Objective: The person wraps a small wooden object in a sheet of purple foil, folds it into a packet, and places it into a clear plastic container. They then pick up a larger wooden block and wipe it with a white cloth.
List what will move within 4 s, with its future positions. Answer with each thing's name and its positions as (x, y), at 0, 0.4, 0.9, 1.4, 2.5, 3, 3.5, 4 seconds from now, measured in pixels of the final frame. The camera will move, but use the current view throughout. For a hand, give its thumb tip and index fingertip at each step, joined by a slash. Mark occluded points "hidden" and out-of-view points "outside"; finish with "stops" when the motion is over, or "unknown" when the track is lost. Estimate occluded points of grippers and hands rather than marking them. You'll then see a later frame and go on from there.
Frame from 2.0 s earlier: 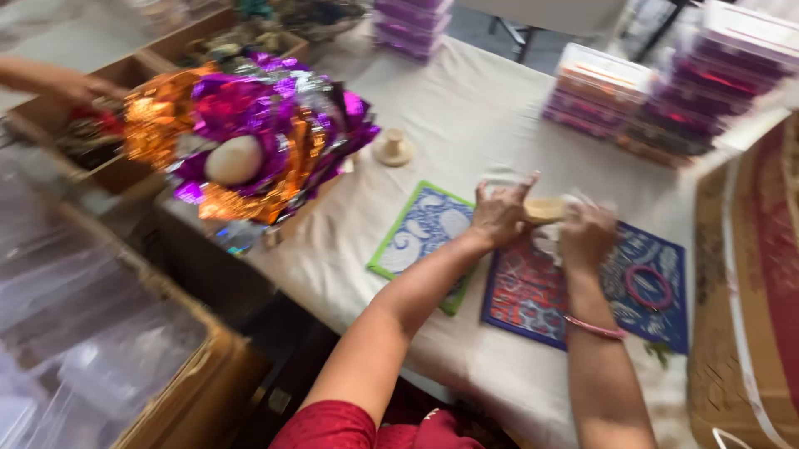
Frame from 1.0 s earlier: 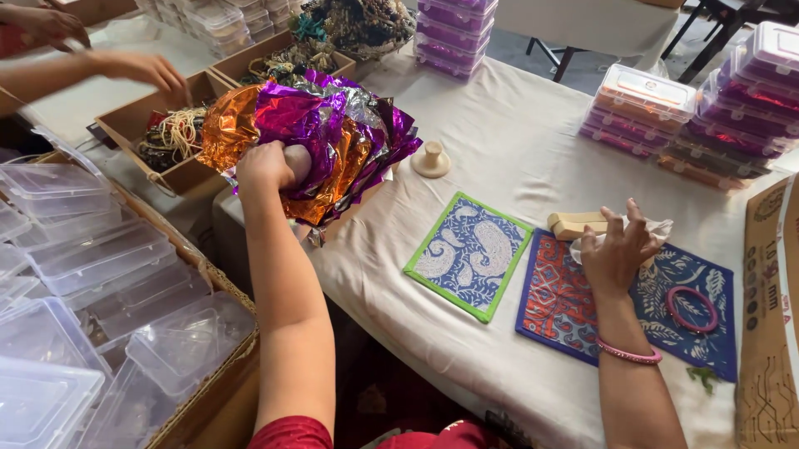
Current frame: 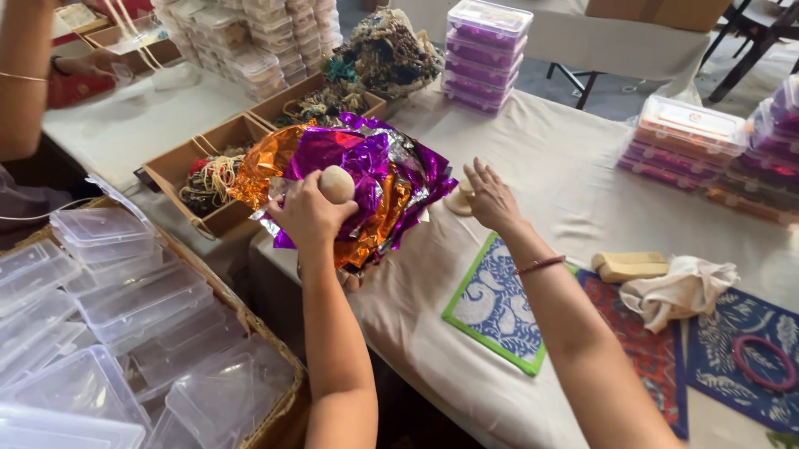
egg-shaped cream stone: (336, 185) (331, 181) (285, 190) (299, 213) hidden hidden (479, 226) (479, 226)
round cream disc with knob handle: (461, 200) (510, 139) (349, 201) (331, 225) stops
purple foil sheet with silver back: (340, 156) (340, 156) (340, 156) (340, 156) (336, 167) (362, 136) (505, 176) (633, 250)
left hand: (354, 203)/(316, 171) (355, 201)/(314, 170) (311, 186)/(274, 180) (323, 218)/(278, 209) (534, 227)/(531, 204) (530, 228)/(535, 211) (548, 235)/(557, 208) (612, 253)/(612, 243)
right hand: (467, 196)/(467, 164) (508, 139)/(529, 123) (361, 197)/(350, 182) (341, 206)/(334, 163) (357, 155)/(382, 145) (415, 117)/(417, 119) (599, 192)/(601, 199) (617, 299)/(639, 273)

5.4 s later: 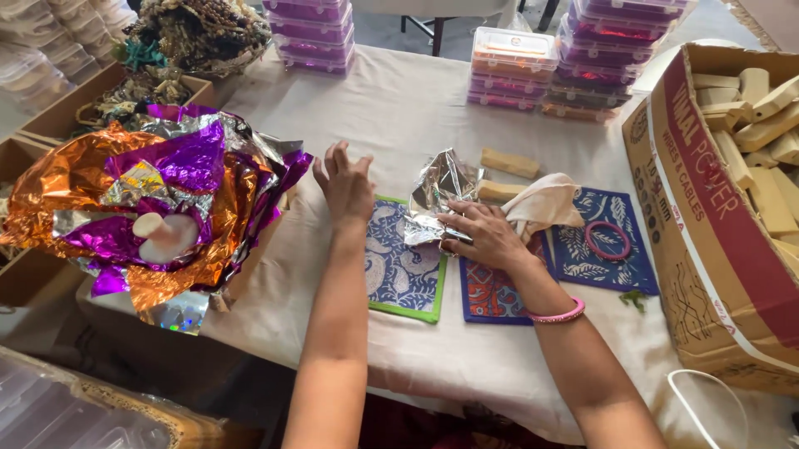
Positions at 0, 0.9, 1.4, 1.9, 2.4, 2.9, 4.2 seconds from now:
egg-shaped cream stone: hidden (335, 162) (317, 147) (296, 130) stops
purple foil sheet with silver back: (437, 200) (437, 208) (442, 205) (456, 212) (455, 200) (459, 206) (473, 192)
small pale wooden block: (509, 163) (509, 163) (509, 163) (509, 163) (499, 163) (472, 146) (465, 219)
small pale wooden block: (502, 192) (502, 192) (502, 192) (502, 192) (494, 179) (469, 202) (455, 230)
white cloth: (544, 203) (544, 203) (544, 203) (565, 209) (585, 207) stops
left hand: (371, 182)/(369, 159) (348, 170)/(337, 170) (362, 141)/(333, 110) (452, 231)/(438, 201) (460, 217)/(435, 191) (465, 230)/(445, 198) (452, 246)/(455, 190)
right hand: (445, 244)/(439, 217) (445, 246)/(442, 218) (445, 245)/(443, 218) (498, 201)/(501, 202) (492, 187)/(517, 156) (464, 170)/(487, 152) (456, 237)/(461, 201)

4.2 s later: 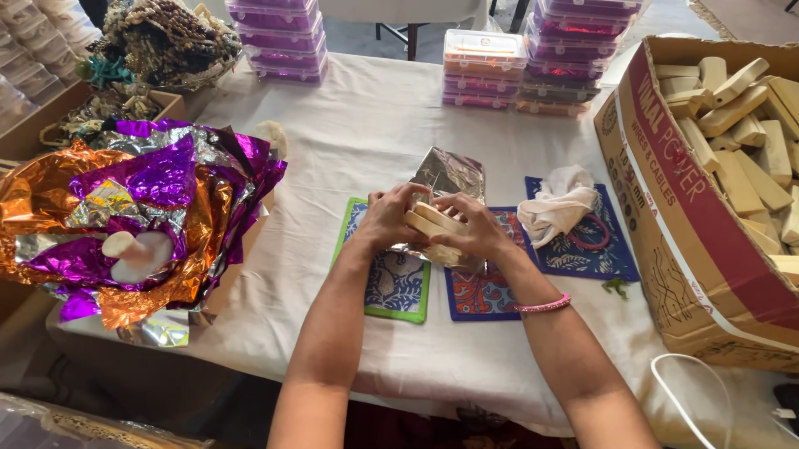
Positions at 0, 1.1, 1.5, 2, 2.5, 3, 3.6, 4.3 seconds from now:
small pale wooden block: (438, 221) (433, 220) (412, 218) (431, 212) (441, 210) (448, 213) (443, 214) hidden
left hand: (429, 248)/(429, 192) (408, 187)/(400, 176) (417, 241)/(427, 206) (427, 245)/(423, 220) (426, 219)/(421, 218) (427, 216)/(426, 218) (425, 220)/(418, 218) (427, 210)/(431, 212)
right hand: (432, 239)/(436, 202) (435, 240)/(433, 220) (421, 271)/(422, 244) (442, 236)/(449, 229) (463, 223)/(470, 224) (467, 222)/(475, 223) (464, 220)/(472, 221) (462, 214)/(468, 211)

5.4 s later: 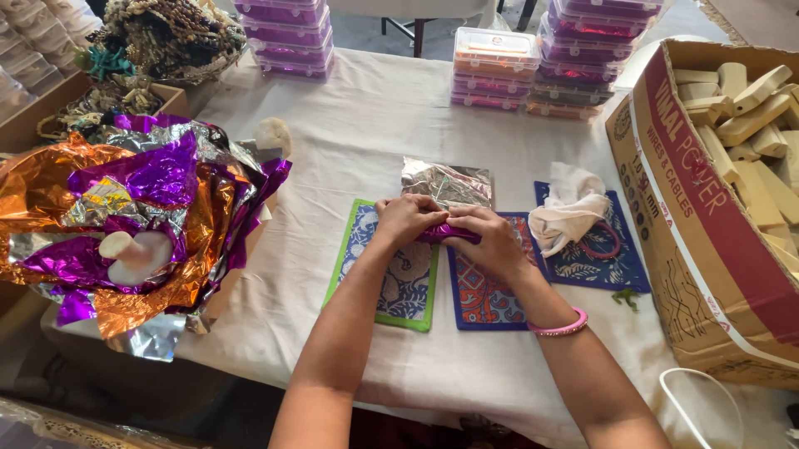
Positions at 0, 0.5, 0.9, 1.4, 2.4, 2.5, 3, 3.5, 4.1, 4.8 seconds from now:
purple foil sheet with silver back: (448, 203) (451, 206) (448, 210) (450, 212) (448, 217) (447, 218) (443, 218) (445, 222) (455, 225) (456, 230)
left hand: (449, 216)/(440, 214) (448, 241)/(444, 214) (440, 236)/(442, 215) (436, 250)/(435, 221) (440, 237)/(438, 220) (440, 234)/(437, 216) (431, 225)/(428, 219) (427, 218)/(425, 218) (444, 244)/(443, 216) (437, 256)/(440, 221)
right hand: (447, 240)/(449, 219) (450, 230)/(450, 209) (455, 222)/(452, 206) (479, 203)/(465, 194) (452, 248)/(452, 220) (452, 248)/(454, 220) (459, 256)/(451, 219) (464, 251)/(452, 216) (469, 251)/(453, 215) (476, 203)/(480, 197)

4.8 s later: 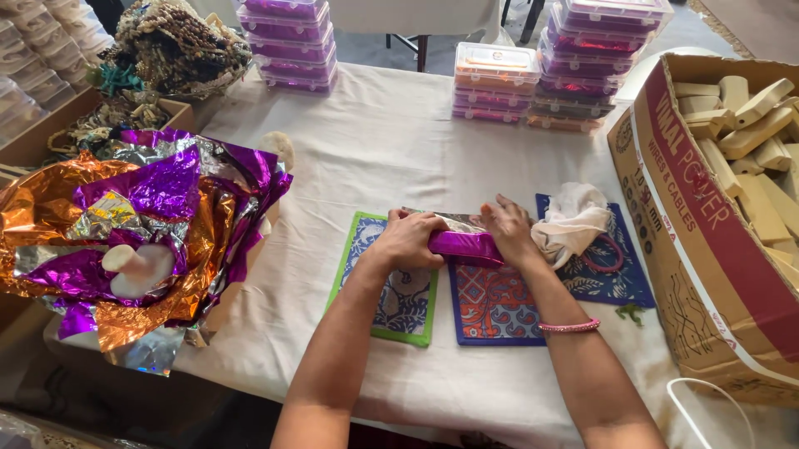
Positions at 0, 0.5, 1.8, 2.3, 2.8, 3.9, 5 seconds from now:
left hand: (440, 265)/(444, 231) (451, 261)/(445, 230) (446, 225)/(441, 225) (445, 227)/(439, 223) (443, 225)/(442, 222) (454, 247)/(453, 229) (451, 226)/(446, 201)
right hand: (479, 213)/(483, 207) (482, 219)/(484, 223) (473, 223)/(472, 202) (454, 253)/(462, 217) (456, 248)/(465, 222) (461, 248)/(471, 226) (467, 233)/(472, 212)

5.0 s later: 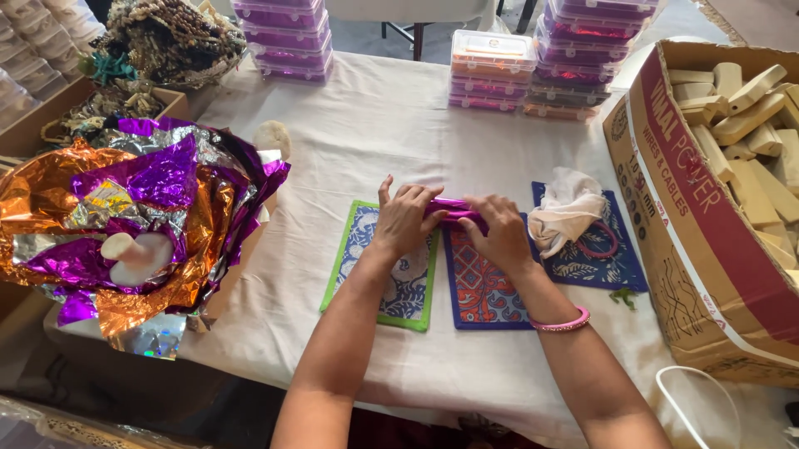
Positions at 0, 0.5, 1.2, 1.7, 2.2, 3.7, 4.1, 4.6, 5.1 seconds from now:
purple foil sheet with silver back: (452, 212) (450, 230) (452, 230) (450, 228) (448, 225) (449, 218) (449, 218) (452, 230) (451, 238)
left hand: (446, 213)/(440, 188) (438, 221)/(437, 198) (437, 219)/(436, 216) (437, 217)/(436, 213) (433, 221)/(435, 212) (430, 223)/(433, 217) (431, 225)/(434, 210) (432, 228)/(432, 214) (430, 229)/(427, 228)
right hand: (462, 219)/(467, 198) (466, 222)/(471, 217) (469, 221)/(476, 221) (463, 216)/(462, 212) (467, 215)/(465, 208) (475, 231)/(469, 210) (477, 227)/(475, 213) (474, 222)/(476, 217) (469, 227)/(465, 222)

